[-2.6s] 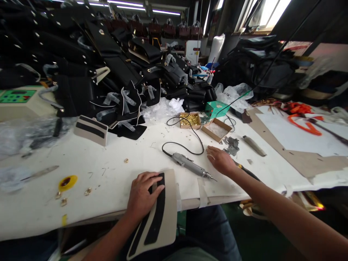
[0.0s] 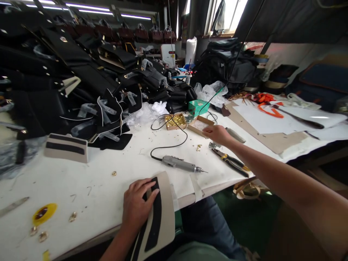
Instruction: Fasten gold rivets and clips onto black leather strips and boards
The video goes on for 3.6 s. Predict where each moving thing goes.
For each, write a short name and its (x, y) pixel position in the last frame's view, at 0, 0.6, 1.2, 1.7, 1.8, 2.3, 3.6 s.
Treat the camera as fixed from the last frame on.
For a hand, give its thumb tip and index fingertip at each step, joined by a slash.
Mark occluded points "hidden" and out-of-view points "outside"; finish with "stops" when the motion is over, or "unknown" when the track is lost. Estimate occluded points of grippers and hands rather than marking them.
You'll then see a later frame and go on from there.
left hand: (156, 189)/(155, 184) (156, 189)/(155, 184) (159, 197)/(157, 189) (157, 196)/(157, 189) (155, 192)/(156, 185) (156, 190)/(156, 184) (156, 189)/(156, 184)
right hand: (203, 134)/(202, 134) (217, 152)/(217, 149) unknown

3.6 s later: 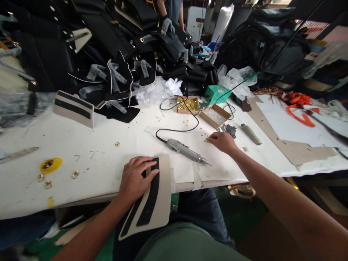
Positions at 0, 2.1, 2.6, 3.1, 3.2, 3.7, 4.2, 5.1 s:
right hand: (209, 138)/(210, 141) (209, 119)/(210, 117) (209, 121)/(210, 119) (212, 112)/(213, 113) (216, 114)/(214, 115) (216, 148)/(212, 146) (218, 146)/(216, 146) (215, 141)/(214, 143)

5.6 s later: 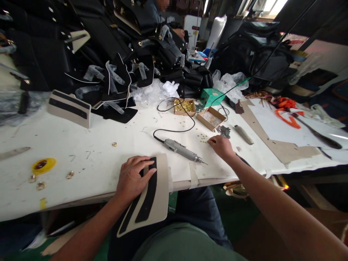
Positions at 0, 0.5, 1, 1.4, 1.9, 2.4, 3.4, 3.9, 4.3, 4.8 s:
right hand: (210, 141)/(209, 143) (209, 141)/(208, 146) (210, 141)/(208, 143) (218, 146)/(215, 147) (213, 138)/(212, 141) (207, 137)/(208, 139) (214, 148)/(212, 148) (210, 142)/(211, 145) stops

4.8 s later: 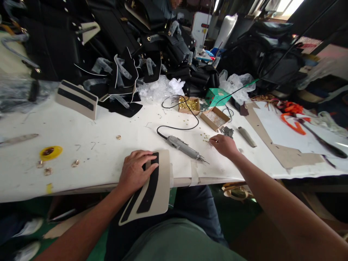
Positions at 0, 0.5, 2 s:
right hand: (212, 141)/(210, 143) (208, 140)/(207, 142) (216, 152)/(214, 152)

